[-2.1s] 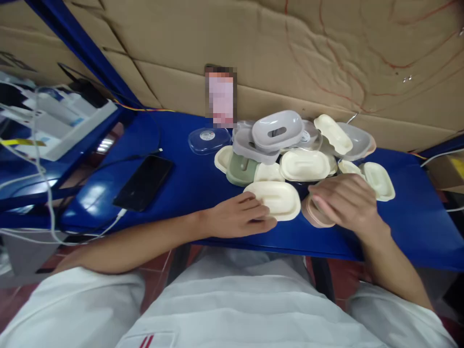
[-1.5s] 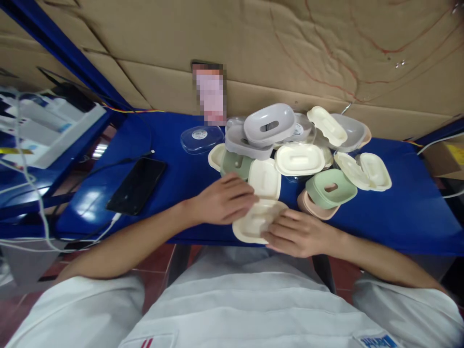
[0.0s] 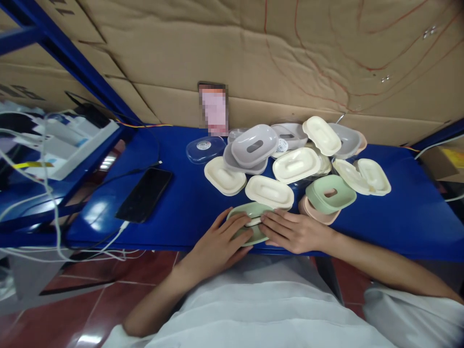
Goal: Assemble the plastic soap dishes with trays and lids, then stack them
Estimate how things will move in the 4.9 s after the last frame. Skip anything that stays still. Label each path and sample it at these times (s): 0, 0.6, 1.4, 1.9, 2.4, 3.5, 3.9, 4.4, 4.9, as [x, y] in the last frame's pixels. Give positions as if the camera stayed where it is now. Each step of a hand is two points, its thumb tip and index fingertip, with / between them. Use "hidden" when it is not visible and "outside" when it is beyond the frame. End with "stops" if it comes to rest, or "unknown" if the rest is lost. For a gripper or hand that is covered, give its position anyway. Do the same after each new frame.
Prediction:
green slotted soap tray: [251, 222] [252, 227] [252, 239] [252, 241] [385, 208] [411, 207] stops
clear plastic lid: [277, 146] [294, 133] [256, 234] [256, 236] [409, 209] [418, 204] stops
cream soap dish base: [269, 192] [269, 192] [269, 192] [269, 192] [269, 192] [241, 220] hidden hidden hidden
green slotted soap tray: [331, 193] [331, 193] [331, 193] [331, 193] [331, 193] [265, 208] [258, 209] [253, 211] [253, 211]
left hand: [249, 244]/[254, 233] [241, 248]/[251, 240] [244, 262]/[250, 217] [244, 265]/[249, 218] [244, 250]/[251, 213] [244, 234]/[254, 212] [246, 236]/[256, 218] [224, 214]/[236, 195] [206, 162]/[198, 145]
right hand: [269, 245]/[263, 229] [287, 156]/[296, 127] [266, 262]/[251, 245] [264, 269]/[250, 247] [352, 232]/[408, 204] [260, 234]/[243, 221] [277, 229]/[260, 218] [281, 231]/[271, 214] [271, 239]/[258, 227]

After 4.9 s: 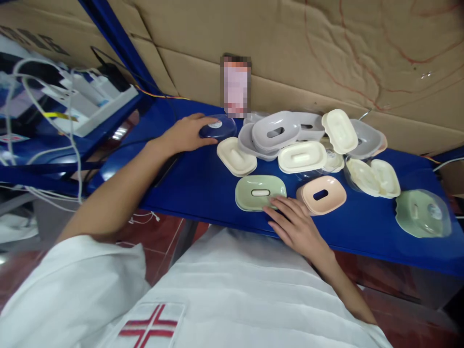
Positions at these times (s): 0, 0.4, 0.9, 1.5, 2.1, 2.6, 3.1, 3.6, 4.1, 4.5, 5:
green slotted soap tray: [261, 192] [261, 192] [259, 195] [279, 211] [379, 220] [384, 220] stops
clear plastic lid: [218, 127] [262, 187] [260, 190] [280, 207] [384, 219] [389, 218] stops
cream soap dish base: [236, 156] [236, 156] [236, 156] [236, 156] [252, 182] [267, 200] hidden hidden hidden hidden hidden
pink slotted soap tray: [321, 194] [321, 194] [321, 194] [321, 194] [321, 194] [305, 194] [265, 194] [263, 197] [264, 197] [259, 200] [262, 200]
clear plastic lid: hidden hidden hidden hidden hidden hidden hidden hidden [340, 173] [274, 191] [265, 198]
left hand: [219, 139]/[212, 122] [251, 209]/[259, 184] [251, 215]/[265, 189] [251, 231]/[261, 194] [244, 206]/[261, 201] [246, 213]/[255, 211] [248, 213]/[257, 206] [250, 213]/[254, 208] [250, 213]/[257, 206] [251, 217]/[261, 187] [250, 216]/[260, 190]
right hand: [273, 222]/[263, 208] [276, 216]/[287, 190] [276, 214]/[276, 190] [291, 230]/[293, 211] [373, 234]/[395, 219] [306, 214]/[304, 201] [264, 217]/[251, 204] [324, 176]/[324, 155] [344, 178]/[343, 171] [256, 214]/[258, 196] [271, 222]/[263, 201]

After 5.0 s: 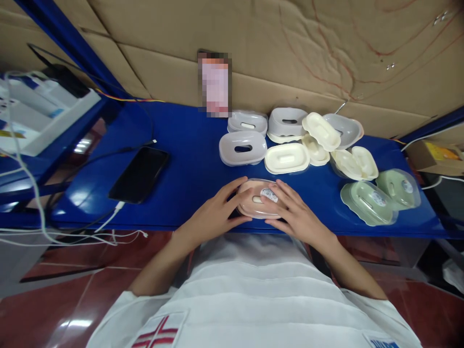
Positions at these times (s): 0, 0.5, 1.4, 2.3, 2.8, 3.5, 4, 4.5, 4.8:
green slotted soap tray: [397, 189] [397, 189] [397, 189] [397, 189] [396, 192] [408, 179] stops
clear plastic lid: [402, 188] [402, 188] [402, 188] [402, 188] [402, 187] [413, 176] stops
green slotted soap tray: [368, 204] [368, 204] [378, 198] [385, 163] [389, 146] stops
clear plastic lid: [372, 200] [372, 200] [375, 195] [386, 159] [391, 144] [391, 144] hidden hidden hidden
pink slotted soap tray: [260, 200] [261, 200] [263, 200] [263, 200] [263, 201] [267, 208] [371, 161] [397, 140] [403, 139]
clear plastic lid: [262, 197] [263, 197] [263, 198] [265, 199] [265, 198] [268, 206] [382, 163] [405, 137] [410, 135]
left hand: [249, 217]/[256, 189] [248, 218]/[251, 192] [247, 215]/[251, 191] [246, 215]/[252, 192] [247, 215]/[253, 192] [249, 223]/[255, 199] [248, 218]/[256, 192] [248, 217]/[256, 200] [246, 201]/[253, 187]
right hand: [270, 220]/[260, 200] [268, 222]/[256, 207] [353, 213]/[376, 200] unknown

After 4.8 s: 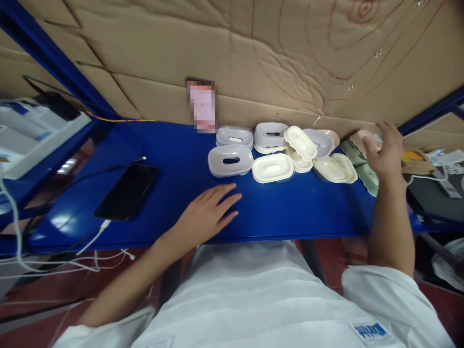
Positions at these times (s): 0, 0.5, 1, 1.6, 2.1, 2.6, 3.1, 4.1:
cream soap dish base: [273, 167] [268, 175] [248, 205] hidden hidden hidden hidden hidden
grey slotted soap tray: [231, 159] [229, 156] [250, 183] [252, 189] [251, 188] [246, 185] [252, 190] [392, 169]
clear plastic lid: hidden hidden [279, 164] [279, 164] [279, 164] [276, 170] [254, 187] [398, 166]
left hand: [235, 210]/[241, 196] [233, 166]/[231, 166] [251, 196]/[253, 195] [250, 213]/[260, 204] [248, 209]/[255, 201] [236, 202]/[244, 196] [245, 208]/[253, 175] [246, 201]/[258, 190]
right hand: [364, 139]/[377, 124] [272, 190]/[265, 185] [262, 207]/[254, 199] [273, 202]/[259, 200] [267, 199]/[261, 187] [275, 182]/[277, 169] [262, 208]/[249, 192] [391, 166]/[403, 162]

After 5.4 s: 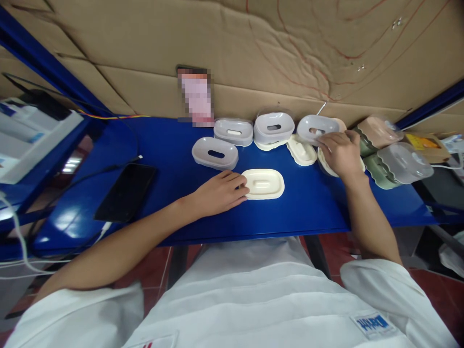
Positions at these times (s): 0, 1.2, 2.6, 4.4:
grey slotted soap tray: [318, 130] [265, 178] [258, 183] [390, 124]
clear plastic lid: hidden [316, 134] [259, 180] [396, 120]
left hand: [245, 196]/[244, 193] [245, 191]/[261, 186] [246, 194]/[250, 181] [231, 171]/[233, 159]
right hand: [321, 145]/[316, 141] [270, 197]/[263, 185] [271, 202]/[261, 178] [318, 155]/[322, 145]

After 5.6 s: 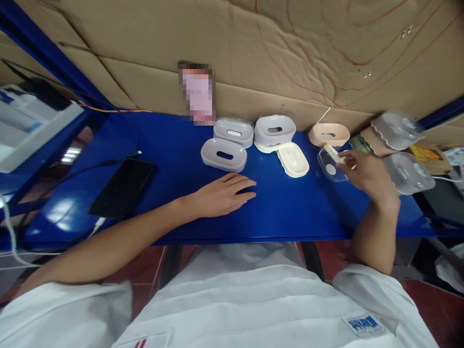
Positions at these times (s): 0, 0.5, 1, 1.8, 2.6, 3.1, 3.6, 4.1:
cream soap dish base: [334, 155] [267, 195] [259, 191] [257, 200] hidden hidden hidden hidden
grey slotted soap tray: [275, 129] [275, 129] [275, 129] [265, 180] [256, 186] [259, 191] stops
clear plastic lid: [333, 166] [333, 166] [333, 166] [333, 166] [291, 180] [264, 190] stops
left hand: [245, 199]/[254, 195] [248, 207]/[253, 203] [246, 205]/[246, 199] [246, 202]/[262, 188] [244, 201]/[251, 195] [248, 204]/[259, 172] stops
right hand: [337, 166]/[337, 158] [289, 178]/[279, 172] [320, 162]/[329, 155] [273, 197]/[267, 188] unknown

